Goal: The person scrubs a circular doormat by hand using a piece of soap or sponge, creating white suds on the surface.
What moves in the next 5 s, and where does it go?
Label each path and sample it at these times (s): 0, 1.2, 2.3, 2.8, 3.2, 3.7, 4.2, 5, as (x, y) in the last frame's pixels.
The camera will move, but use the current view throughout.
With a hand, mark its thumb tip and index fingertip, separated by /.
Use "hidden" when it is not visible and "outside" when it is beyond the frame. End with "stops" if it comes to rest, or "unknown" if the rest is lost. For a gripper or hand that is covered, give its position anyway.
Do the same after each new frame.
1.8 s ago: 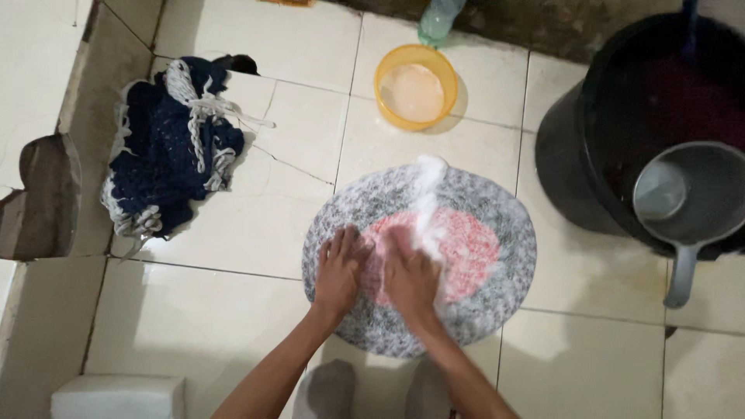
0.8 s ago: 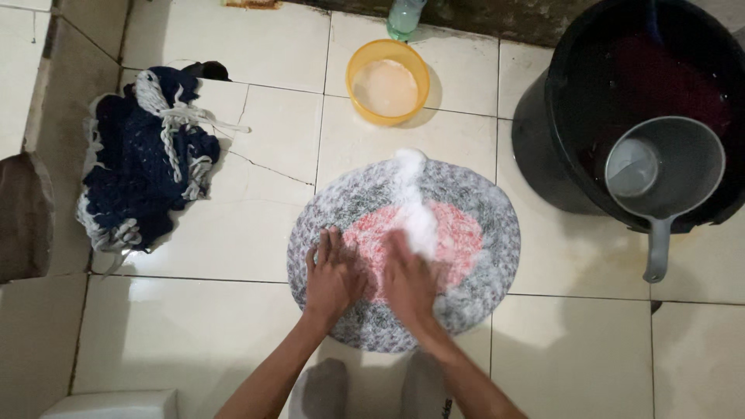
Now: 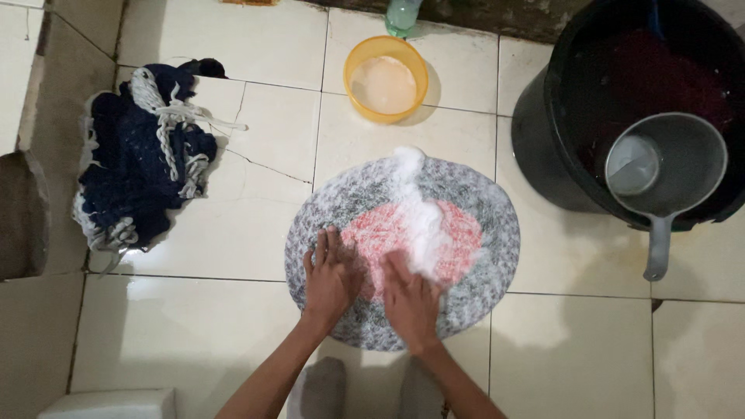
oval gray and pink doormat: (403, 251) (404, 236) (400, 237) (398, 238) (397, 237) (397, 237) (391, 235) (390, 235)
small reddish-pink scrub brush: (396, 267) (400, 249) (411, 261) (432, 250) (417, 286) (413, 307) (406, 315) (458, 282)
left hand: (361, 268)/(352, 241) (303, 264)/(304, 235) (302, 284)/(307, 274) (303, 284)/(305, 271) (335, 295)/(340, 273) (385, 337)/(386, 313) (388, 331)/(386, 310) (382, 324)/(379, 315)
right hand: (383, 285)/(382, 259) (387, 270)/(385, 242) (403, 280)/(407, 255) (416, 268)/(421, 241) (399, 303)/(402, 275) (399, 326)/(400, 300) (399, 333)/(400, 304) (441, 300)/(445, 273)

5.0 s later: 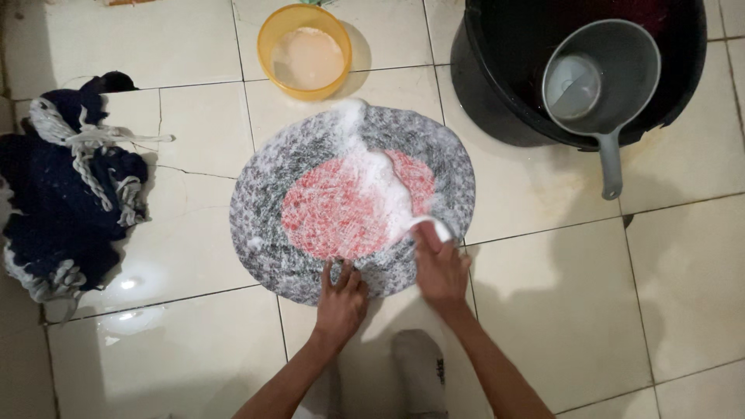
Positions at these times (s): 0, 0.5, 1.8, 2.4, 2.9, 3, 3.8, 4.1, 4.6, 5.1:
small reddish-pink scrub brush: (427, 236) (420, 247) (411, 220) (412, 206) (392, 233) (408, 207) (383, 208) (391, 205) (364, 223) (360, 222)
left hand: (363, 294)/(359, 287) (360, 292)/(357, 284) (354, 292)/(350, 280) (355, 292)/(352, 282) (355, 298)/(349, 290) (354, 299)/(349, 291) (337, 260)/(342, 238) (334, 256)/(339, 227) (349, 258)/(337, 220) (349, 258)/(332, 210)
right hand: (415, 257)/(414, 231) (415, 261)/(411, 241) (402, 244)/(395, 219) (402, 228)/(401, 201) (384, 251)/(379, 225) (397, 231)/(394, 204) (374, 233)/(372, 206) (385, 226)/(383, 204) (356, 246)/(348, 222) (354, 244)/(344, 220)

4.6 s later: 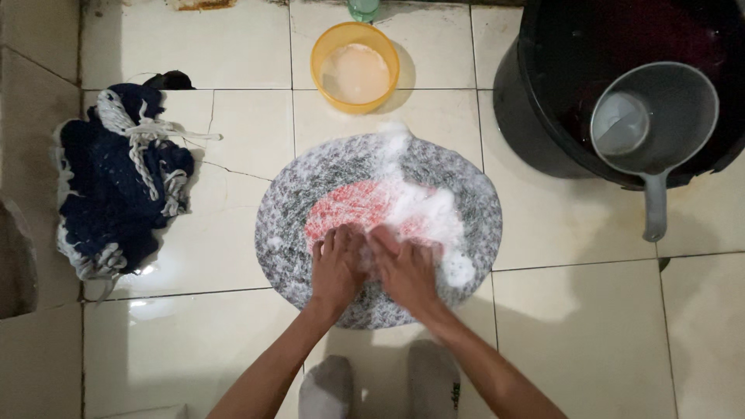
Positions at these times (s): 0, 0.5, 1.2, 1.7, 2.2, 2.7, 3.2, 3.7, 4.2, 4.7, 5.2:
oval gray and pink doormat: (378, 230) (378, 232) (378, 233) (377, 231) (376, 252) stops
small reddish-pink scrub brush: (384, 240) (380, 239) (382, 220) (406, 186) (397, 209) (398, 182) (402, 187) (373, 205) (366, 202) (402, 171) (433, 165)
left hand: (366, 273)/(358, 234) (366, 273)/(354, 224) (362, 277)/(350, 226) (363, 275)/(353, 228) (355, 258)/(352, 250) (356, 258)/(344, 210) stops
right hand: (374, 262)/(368, 237) (372, 261)/(365, 235) (372, 242)/(369, 214) (397, 207)/(395, 178) (387, 233)/(387, 205) (390, 199)/(387, 177) (395, 203)/(393, 181) (364, 224)/(356, 197) (357, 225)/(349, 196) (396, 182)/(393, 166) (422, 178)/(425, 152)

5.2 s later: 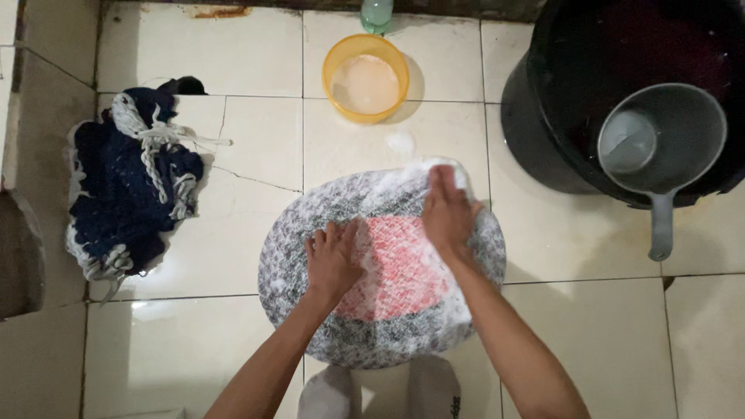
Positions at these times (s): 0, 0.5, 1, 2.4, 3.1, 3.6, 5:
small reddish-pink scrub brush: (442, 180) (445, 183) (410, 222) (441, 210) (459, 208) (434, 235) (472, 199)
left hand: (355, 273)/(353, 220) (359, 273)/(353, 219) (358, 273)/(352, 219) (357, 268)/(362, 226) (355, 268)/(373, 236) stops
right hand: (430, 193)/(435, 167) (432, 196)/(433, 171) (403, 238)/(396, 216) (429, 222)/(432, 199) (445, 224)/(451, 197) (420, 250)/(420, 227) (458, 211)/(464, 185)

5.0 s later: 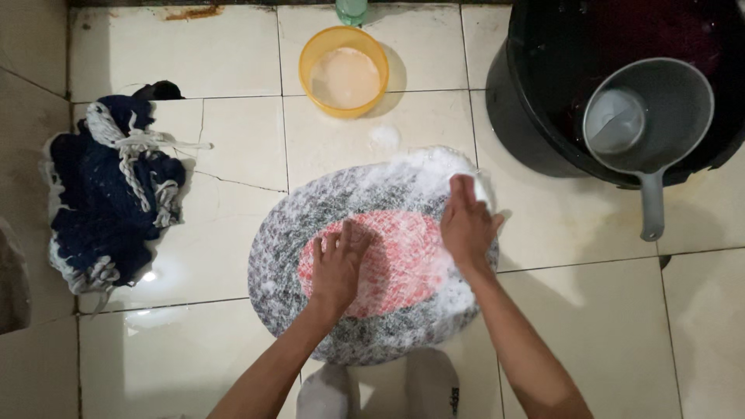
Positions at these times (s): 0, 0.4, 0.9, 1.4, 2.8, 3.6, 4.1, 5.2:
oval gray and pink doormat: (374, 263) (373, 261) (371, 264) (368, 262) (369, 259) (362, 248) stops
small reddish-pink scrub brush: (462, 190) (438, 227) (441, 229) (469, 209) (488, 231) (466, 208) (476, 246) (473, 255)
left hand: (342, 269)/(367, 232) (345, 269)/(365, 232) (337, 268)/(366, 233) (343, 270)/(362, 236) (408, 317)/(389, 267) (397, 296)/(376, 226) (395, 291)/(378, 249) (388, 289)/(378, 245)
right hand: (449, 202)/(454, 177) (423, 240)/(429, 212) (425, 242)/(432, 214) (455, 222)/(462, 192) (471, 246)/(486, 221) (448, 221)/(463, 192) (462, 260)/(470, 236) (461, 272)/(467, 246)

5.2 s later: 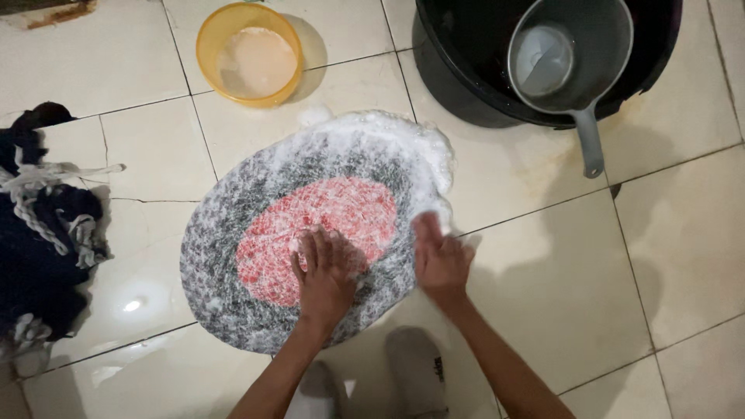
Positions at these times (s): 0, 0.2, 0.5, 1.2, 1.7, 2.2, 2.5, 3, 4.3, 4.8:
oval gray and pink doormat: (313, 240) (312, 241) (313, 241) (312, 240) (311, 241) (312, 245) (311, 243) (313, 243) (311, 258) (311, 255)
small reddish-pink scrub brush: (427, 227) (432, 221) (401, 241) (430, 210) (401, 230) (411, 190) (405, 178) (387, 184) (396, 199) (392, 165)
left hand: (350, 277)/(332, 235) (352, 283)/(332, 237) (356, 280)/(333, 238) (353, 279)/(333, 238) (351, 282)/(330, 237) (352, 282)/(330, 240) (353, 282)/(331, 237) (352, 283)/(330, 237) (339, 307)/(325, 260) (338, 306)/(324, 259)
right hand: (419, 246)/(420, 219) (420, 240)/(425, 212) (396, 260)/(387, 239) (420, 228)/(417, 203) (393, 251)/(387, 224) (399, 208)/(398, 181) (398, 201)/(391, 173) (383, 203)/(371, 177) (386, 219)/(381, 192) (383, 177)/(377, 152)

